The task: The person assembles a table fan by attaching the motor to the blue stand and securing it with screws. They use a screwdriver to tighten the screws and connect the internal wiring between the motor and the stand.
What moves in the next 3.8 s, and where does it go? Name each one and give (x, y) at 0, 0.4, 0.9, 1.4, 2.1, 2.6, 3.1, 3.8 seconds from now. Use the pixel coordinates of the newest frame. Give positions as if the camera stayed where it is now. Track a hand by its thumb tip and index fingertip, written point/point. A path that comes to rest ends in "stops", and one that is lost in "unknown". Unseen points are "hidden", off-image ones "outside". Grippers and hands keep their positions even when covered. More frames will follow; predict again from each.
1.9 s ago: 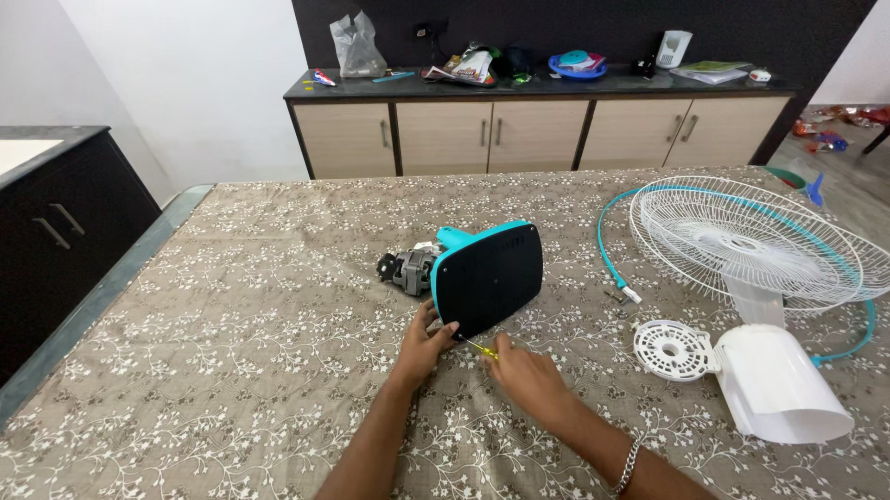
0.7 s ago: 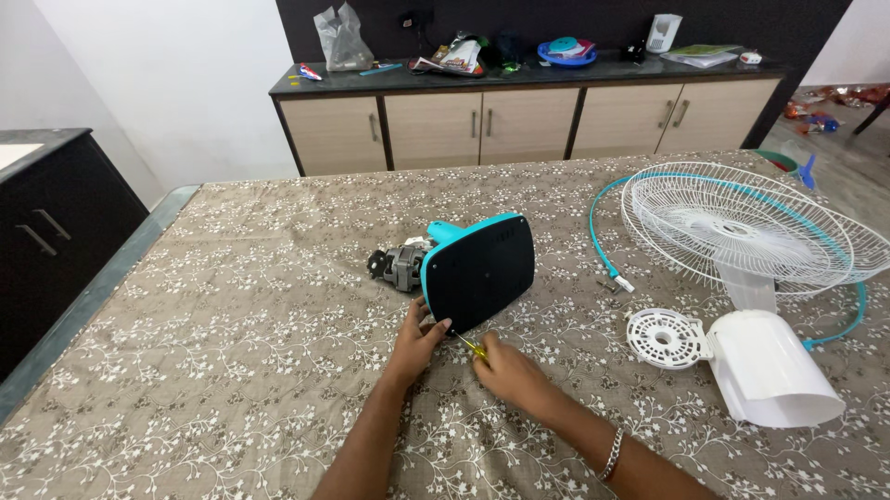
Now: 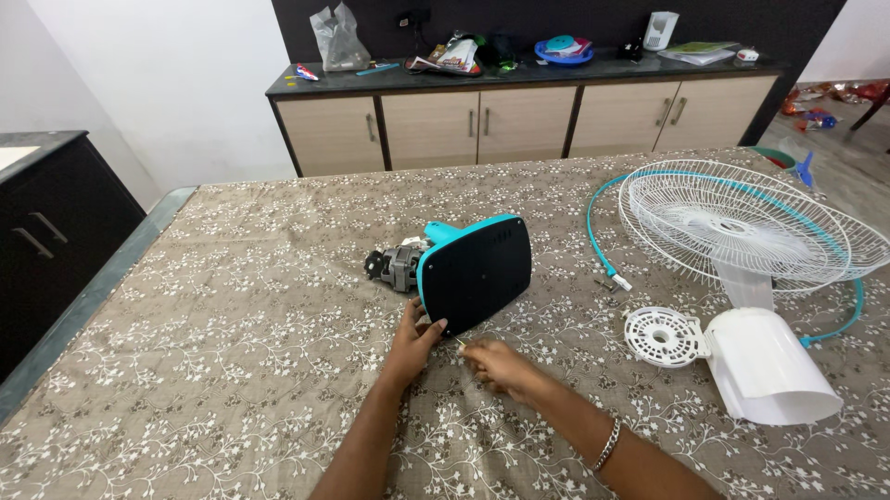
right hand: (466, 352)/(465, 360) (473, 353)/(475, 341) (473, 358)/(474, 355) (466, 347)/(472, 362) (467, 356)/(479, 345) (473, 347)/(465, 357) (471, 348)/(474, 335) (461, 350)/(456, 325)

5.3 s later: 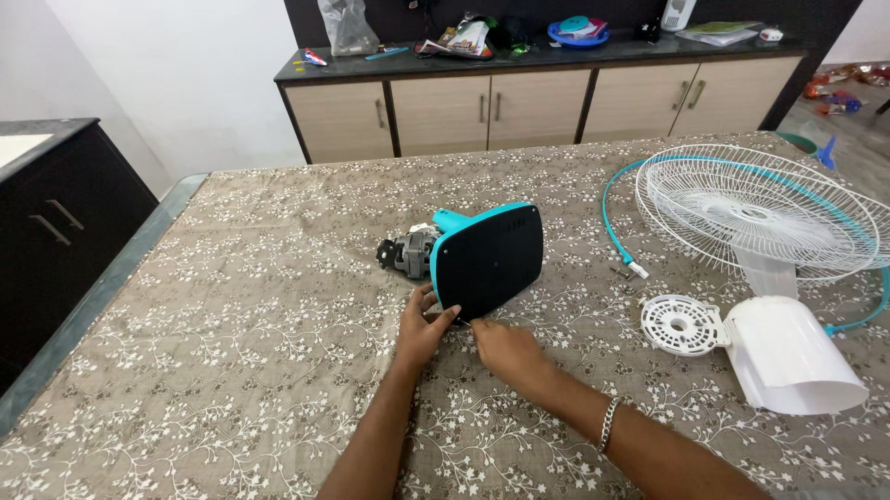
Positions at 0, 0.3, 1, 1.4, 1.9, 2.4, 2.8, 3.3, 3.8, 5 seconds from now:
teal fan stand with black base and motor: (487, 261) (489, 261) (488, 261) (488, 263) (488, 262) (485, 260) (477, 258) (472, 265) stops
yellow-handled screwdriver: (470, 325) (471, 328) (470, 330) (468, 323) (466, 326) (527, 300) (577, 279) (618, 278) (611, 287) (541, 286)
left hand: (457, 307)/(437, 284) (458, 309)/(439, 285) (456, 308)/(439, 284) (455, 308)/(438, 283) (455, 307)/(437, 284) (445, 302)/(428, 277) (435, 299)/(422, 271) (425, 298)/(414, 272) (405, 293)/(388, 278) (476, 311)/(402, 273)
right hand: (480, 333)/(479, 326) (474, 336)/(474, 342) (466, 334)/(462, 332) (482, 336)/(473, 320) (469, 328)/(465, 342) (461, 318)/(461, 329) (564, 291)/(564, 291) (609, 294)/(607, 287) (605, 305)/(607, 304) (533, 288)/(523, 292)

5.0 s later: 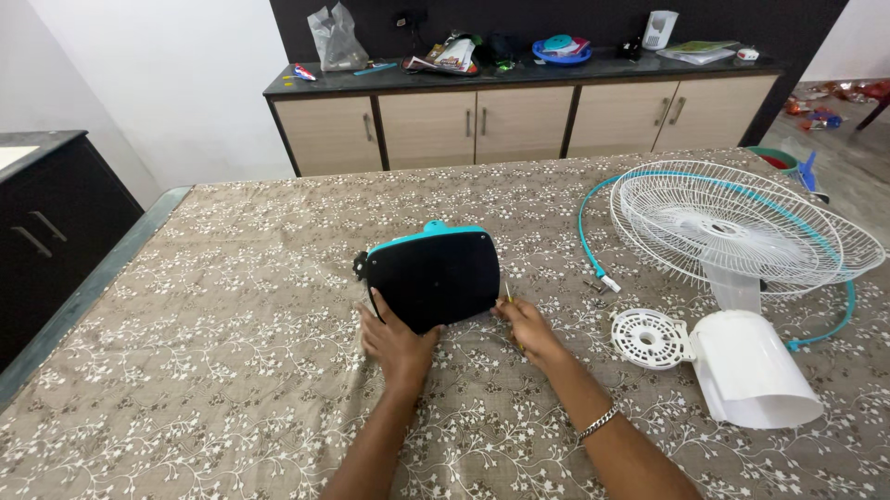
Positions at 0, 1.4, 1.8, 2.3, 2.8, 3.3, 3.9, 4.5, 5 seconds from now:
teal fan stand with black base and motor: (432, 279) (400, 269) (397, 265) (401, 265) (405, 265) (410, 268) (409, 271) stops
yellow-handled screwdriver: (510, 300) (500, 286) (501, 298) (502, 301) (499, 301) (503, 301) (502, 300) (496, 303) (513, 331)
left hand: (443, 326)/(367, 289) (431, 301)/(424, 290) (431, 301)/(415, 289) (435, 300)/(414, 285) (437, 300)/(418, 287) (444, 305)/(425, 291) (445, 305)/(431, 290) (453, 310)/(442, 290) (456, 308)/(444, 290)
right hand: (503, 302)/(493, 306) (482, 278)/(478, 278) (474, 297)/(474, 293) (481, 299)/(477, 297) (476, 300)/(474, 300) (482, 300)/(478, 299) (481, 297)/(480, 279) (469, 300)/(473, 284) (504, 298)/(496, 305)

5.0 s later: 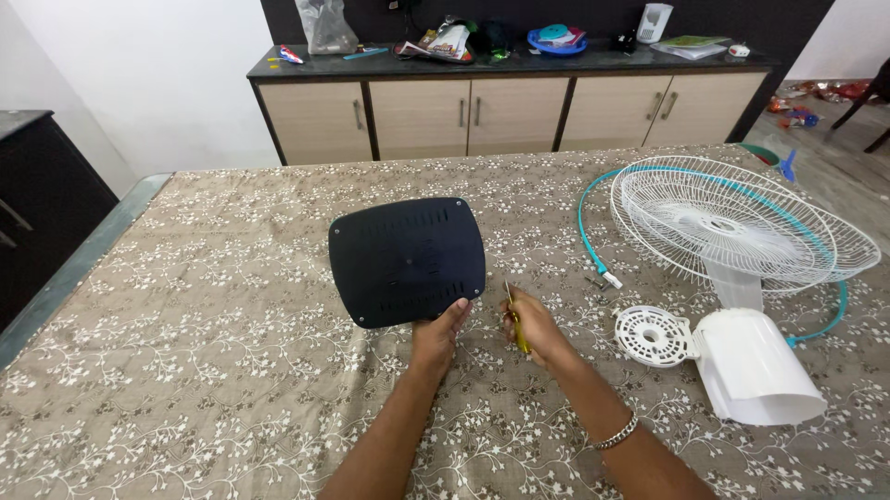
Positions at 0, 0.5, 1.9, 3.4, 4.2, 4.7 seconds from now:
yellow-handled screwdriver: (517, 326) (515, 285) (512, 310) stops
right hand: (509, 293)/(500, 299) (526, 282)/(519, 271) (495, 312)/(511, 295) (501, 319)/(515, 309) stops

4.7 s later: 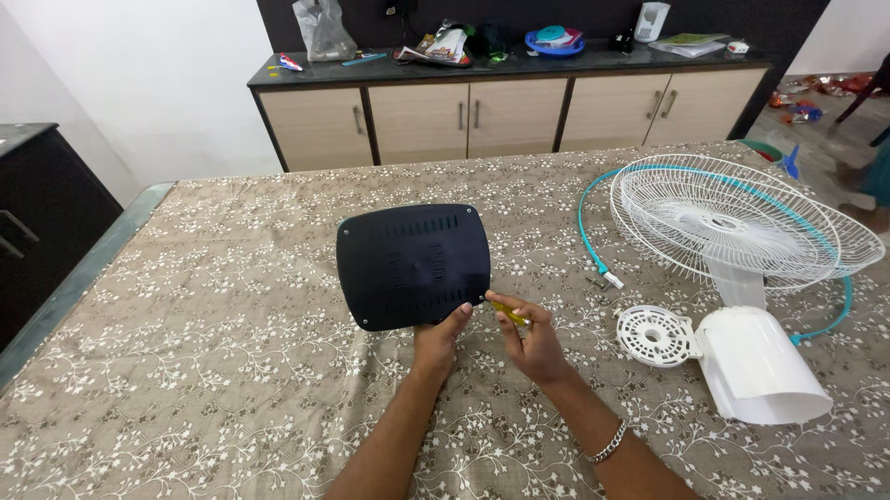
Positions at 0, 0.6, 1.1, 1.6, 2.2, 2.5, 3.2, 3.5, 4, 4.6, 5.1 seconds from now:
right hand: (499, 318)/(515, 310) (502, 331)/(497, 305) (497, 328)/(492, 312) (489, 336)/(488, 324) (489, 333)/(493, 316) (505, 323)/(499, 302) (498, 324)/(494, 314) (494, 333)/(494, 320) (493, 330)/(494, 319) (508, 340)/(493, 325) (498, 329)/(501, 318)

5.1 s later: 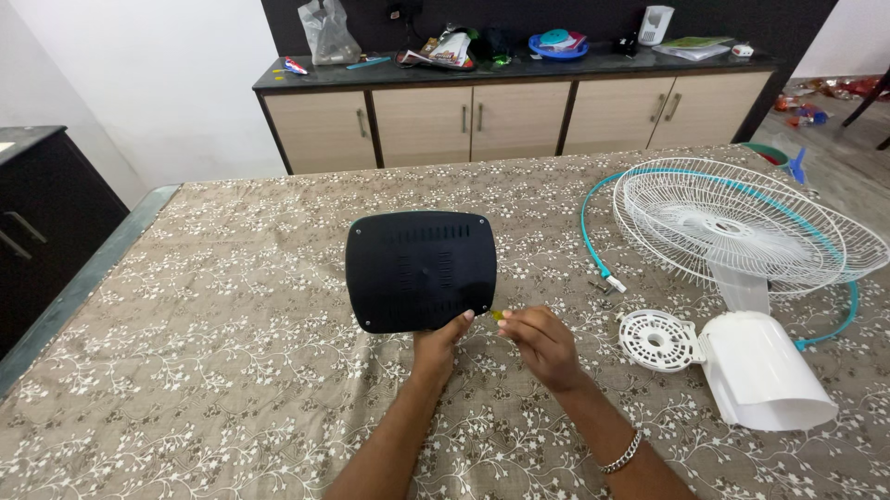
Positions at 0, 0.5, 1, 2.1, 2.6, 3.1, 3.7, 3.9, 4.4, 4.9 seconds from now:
teal fan stand with black base and motor: (420, 271) (416, 272) (417, 272) (427, 271) (432, 270) (427, 275) (428, 270) (426, 274) (447, 273) (469, 301)
yellow-handled screwdriver: (499, 317) (504, 334) (505, 320) (514, 320) (504, 318) (500, 317) (526, 318) (549, 294) (565, 294) (569, 303)
left hand: (468, 316)/(459, 307) (464, 313)/(454, 298) (466, 314)/(456, 300) (466, 309)/(451, 297) (468, 310)/(460, 302) (464, 310)/(452, 299) (464, 308)/(451, 293) (448, 301)/(448, 295) (453, 304)/(453, 295) (468, 347)/(472, 350)
right hand: (501, 333)/(504, 322) (494, 345)/(498, 326) (512, 332)/(511, 308) (518, 331)/(522, 316) (509, 329)/(513, 322) (510, 319)/(498, 322) (531, 318)/(515, 324) (553, 301)/(545, 284) (559, 317)/(565, 304) (499, 322)/(503, 296)

